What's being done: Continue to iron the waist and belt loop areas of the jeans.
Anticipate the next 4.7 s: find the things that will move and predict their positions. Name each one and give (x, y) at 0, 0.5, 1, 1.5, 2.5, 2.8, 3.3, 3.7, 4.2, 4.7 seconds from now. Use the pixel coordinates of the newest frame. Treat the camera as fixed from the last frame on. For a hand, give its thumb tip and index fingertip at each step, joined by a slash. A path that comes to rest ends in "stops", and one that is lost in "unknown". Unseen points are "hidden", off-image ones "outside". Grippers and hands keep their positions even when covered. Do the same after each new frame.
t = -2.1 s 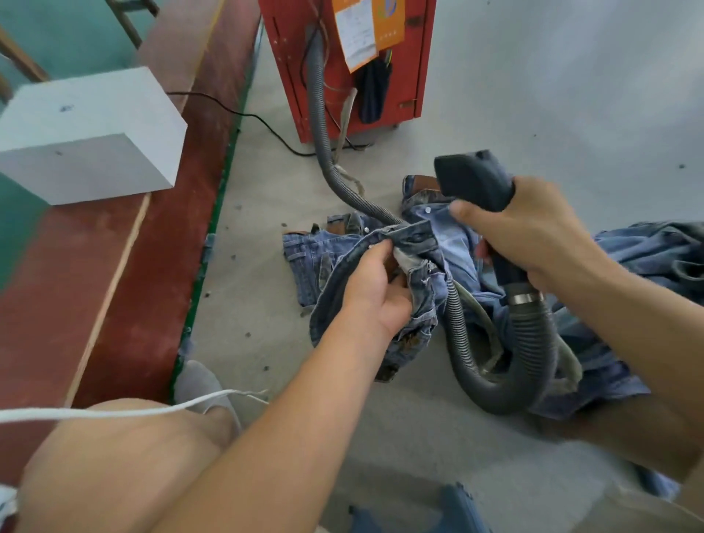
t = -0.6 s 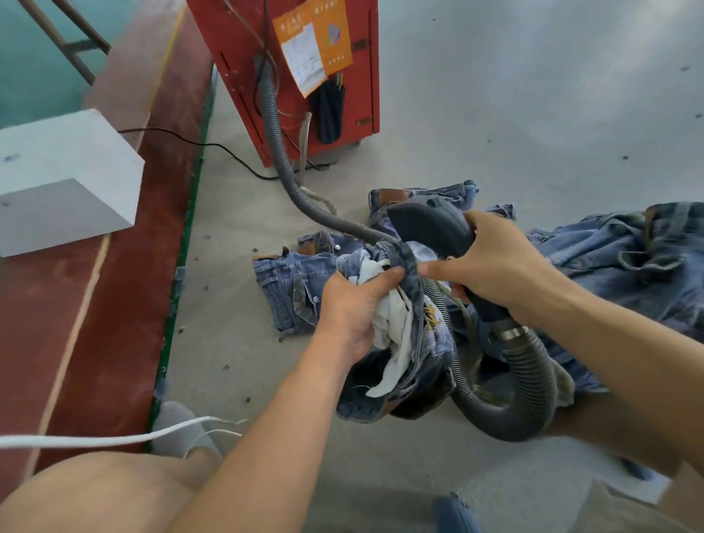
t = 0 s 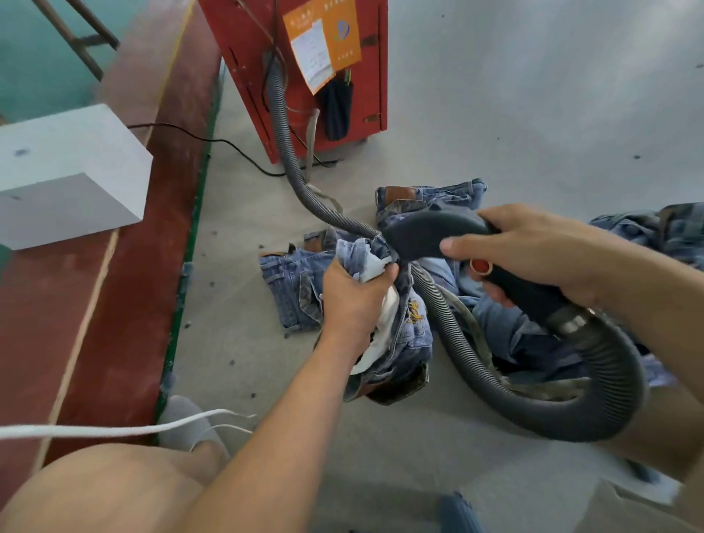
dark handheld nozzle with ribbed hose: (456, 231) (451, 230) (455, 229) (468, 227) (457, 245) (454, 240) (467, 233) (479, 239) (480, 232) (475, 233)
blue jeans with brown label: (394, 319) (397, 326) (395, 324) (398, 324) (413, 324) (420, 329) (407, 327) (404, 318) stops
left hand: (397, 268)/(378, 255) (393, 282)/(392, 261) (392, 269)/(382, 260) (389, 266)/(375, 262) (411, 266)/(391, 269) (406, 275)/(403, 277) (404, 270)/(386, 271) (407, 266)/(391, 262) (403, 271)/(399, 268) (405, 276)/(404, 271)
right hand: (438, 247)/(451, 255) (428, 249)/(440, 256) (437, 244)/(454, 251) (452, 241)/(468, 251) (413, 283)/(448, 287) (429, 276)/(447, 270) (441, 248)/(451, 252) (460, 260)/(481, 269) (472, 282)/(474, 263) (465, 282)/(474, 270)

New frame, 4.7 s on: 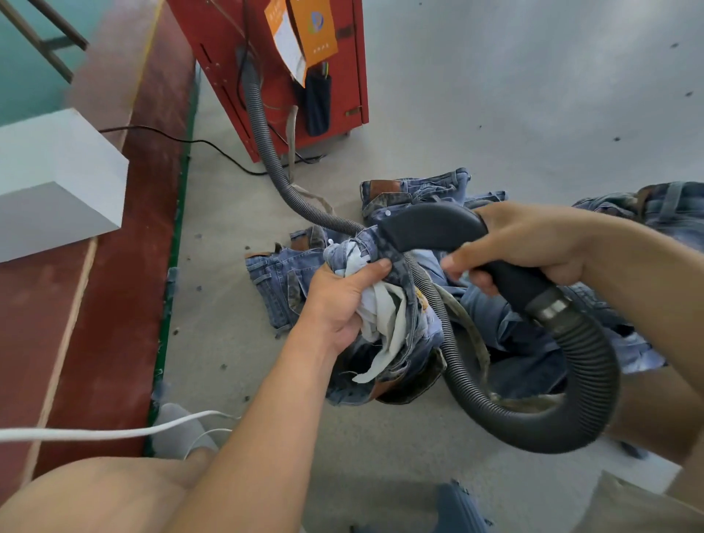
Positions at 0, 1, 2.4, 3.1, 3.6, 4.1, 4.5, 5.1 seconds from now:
dark handheld nozzle with ribbed hose: (453, 224) (450, 230) (435, 194) (433, 196) (447, 229) (442, 233) (447, 230) (448, 221)
blue jeans with brown label: (394, 316) (391, 316) (361, 269) (355, 279) (338, 281) (352, 278) (343, 277) (348, 299)
left hand: (388, 271)/(386, 266) (384, 269)/(384, 261) (360, 277)/(344, 284) (403, 271)/(401, 266) (357, 258)/(355, 259) (388, 268)/(384, 253) (389, 273)/(387, 262) (381, 290)/(368, 265)
right hand: (445, 274)/(454, 262) (448, 255)/(463, 263) (403, 238)/(428, 228) (400, 240)/(413, 231) (430, 259)/(448, 263) (428, 258)/(446, 264) (433, 259)/(459, 264) (431, 252)/(459, 263)

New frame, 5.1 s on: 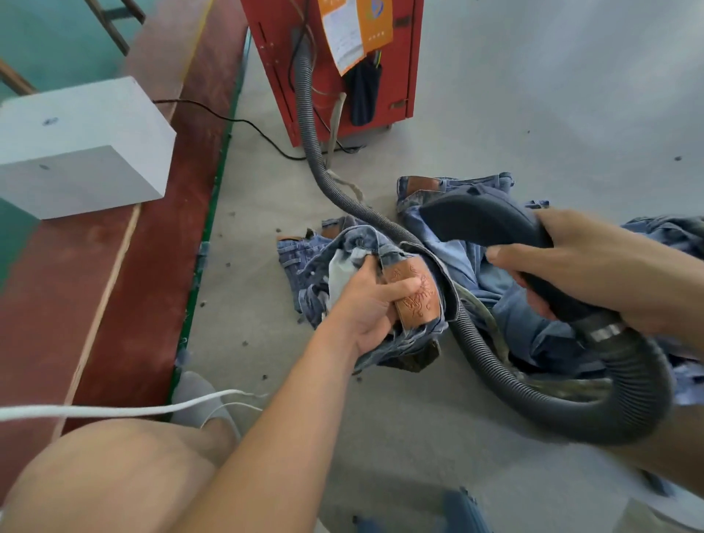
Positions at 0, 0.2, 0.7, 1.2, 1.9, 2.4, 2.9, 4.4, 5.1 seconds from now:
dark handheld nozzle with ribbed hose: (508, 222) (481, 251) (479, 244) (491, 200) (506, 181) (516, 180) (529, 202) (457, 232) (450, 233)
blue jeans with brown label: (385, 291) (391, 279) (396, 281) (402, 297) (410, 278) (416, 271) (390, 302) (409, 306) (408, 312)
left hand: (420, 287)/(409, 259) (441, 306)/(430, 250) (420, 307)/(427, 251) (424, 285)/(446, 266) (350, 299)/(358, 323) (434, 311)/(416, 285) (400, 271)/(406, 270) (422, 241)/(420, 255) (412, 260)/(410, 298)
right hand: (486, 252)/(513, 267) (466, 277)/(488, 287) (470, 273)/(490, 283) (461, 231)/(485, 250) (476, 228)/(486, 232) (489, 229)/(496, 231) (504, 230)/(519, 218) (432, 289)/(453, 273) (436, 274)/(449, 262)

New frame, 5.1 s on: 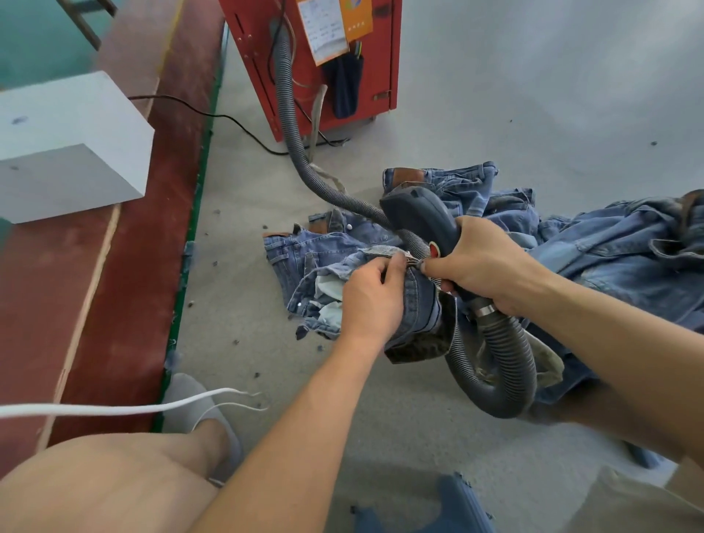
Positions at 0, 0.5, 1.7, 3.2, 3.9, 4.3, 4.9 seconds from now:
dark handheld nozzle with ribbed hose: (435, 222) (434, 221) (432, 248) (424, 221) (426, 243) (403, 227) (413, 240)
blue jeans with brown label: (396, 302) (400, 301) (377, 302) (374, 299) (387, 312) (380, 306) (377, 311)
left hand: (398, 250)/(397, 288) (391, 244)/(396, 278) (360, 280)/(364, 269) (361, 300)/(373, 267) (381, 311)/(400, 276) (442, 322)/(454, 311) (422, 337)/(448, 307)
right hand: (422, 264)/(434, 251) (408, 266)/(438, 254) (423, 261)/(440, 266) (413, 241)/(434, 244) (418, 268)/(442, 270) (388, 282)/(432, 256) (422, 273)/(446, 255)

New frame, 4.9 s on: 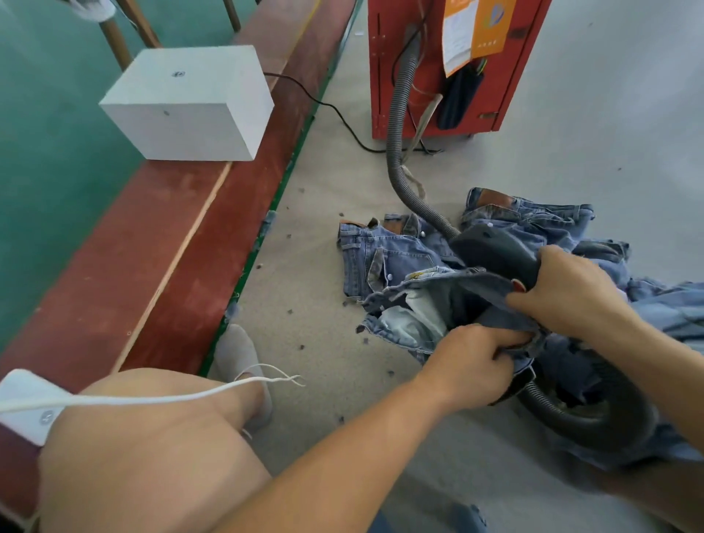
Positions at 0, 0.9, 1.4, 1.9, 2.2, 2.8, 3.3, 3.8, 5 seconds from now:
dark handheld nozzle with ribbed hose: (508, 258) (615, 211) (629, 212) (643, 207) (639, 204) (653, 200) (576, 238) (524, 251) (558, 234)
blue jeans with brown label: (453, 316) (511, 320) (514, 319) (516, 320) (503, 299) (509, 288) (456, 298) (449, 296) (438, 369)
left hand: (499, 352)/(531, 333) (449, 254)/(439, 267) (438, 300)/(469, 284) (415, 309)/(413, 308) (354, 313)/(358, 303) (421, 271)/(408, 285) (395, 259)/(424, 266) (386, 259)/(418, 263) (415, 327)/(401, 343)
right hand: (508, 293)/(541, 281) (599, 268)/(605, 264) (610, 256)/(618, 248) (622, 260)/(634, 251) (610, 256)/(621, 250) (612, 234)/(631, 237) (565, 263)/(579, 261) (512, 263)/(527, 278) (558, 255)/(583, 243)

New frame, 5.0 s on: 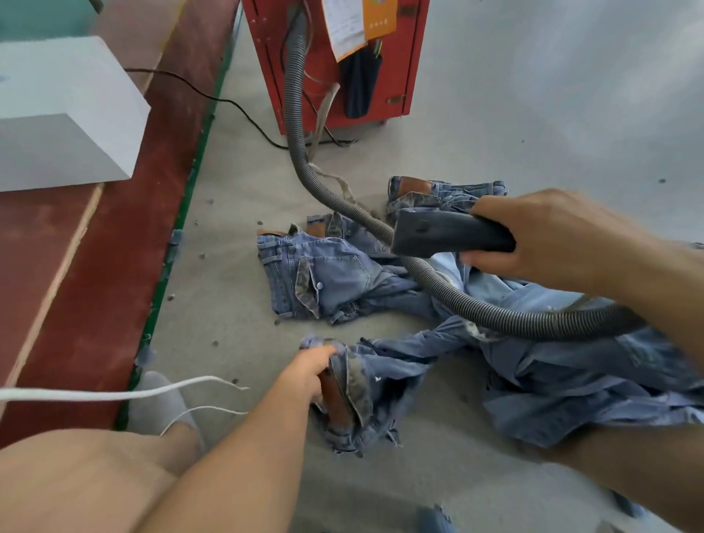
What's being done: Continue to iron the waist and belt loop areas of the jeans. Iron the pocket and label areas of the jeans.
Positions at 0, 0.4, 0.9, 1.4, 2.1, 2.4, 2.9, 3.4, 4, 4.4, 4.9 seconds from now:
dark handheld nozzle with ribbed hose: (464, 233) (470, 227) (461, 272) (468, 252) (461, 259) (455, 266) (433, 291) (448, 252) (464, 210) (488, 232) (498, 238)
blue jeans with brown label: (380, 379) (353, 363) (370, 386) (368, 406) (362, 364) (359, 368) (354, 357) (379, 349) (389, 369) (397, 365) (368, 310)
left hand: (348, 340)/(339, 358) (293, 462)/(300, 451) (331, 351)/(339, 356) (306, 431)/(309, 424) (291, 349)/(306, 390) (302, 372)/(310, 378) (287, 334)/(307, 329) (294, 298)/(346, 311) (314, 266)/(359, 323) (377, 351)/(370, 349) (276, 234)/(310, 247)
right hand: (467, 257)/(489, 240) (467, 244)/(498, 235) (457, 284)/(484, 272) (463, 270)/(492, 259) (457, 275)/(482, 265) (450, 281)/(475, 269) (434, 306)/(456, 287) (450, 274)/(472, 251) (454, 247)/(472, 220) (495, 270)/(504, 246) (499, 273)/(511, 251)

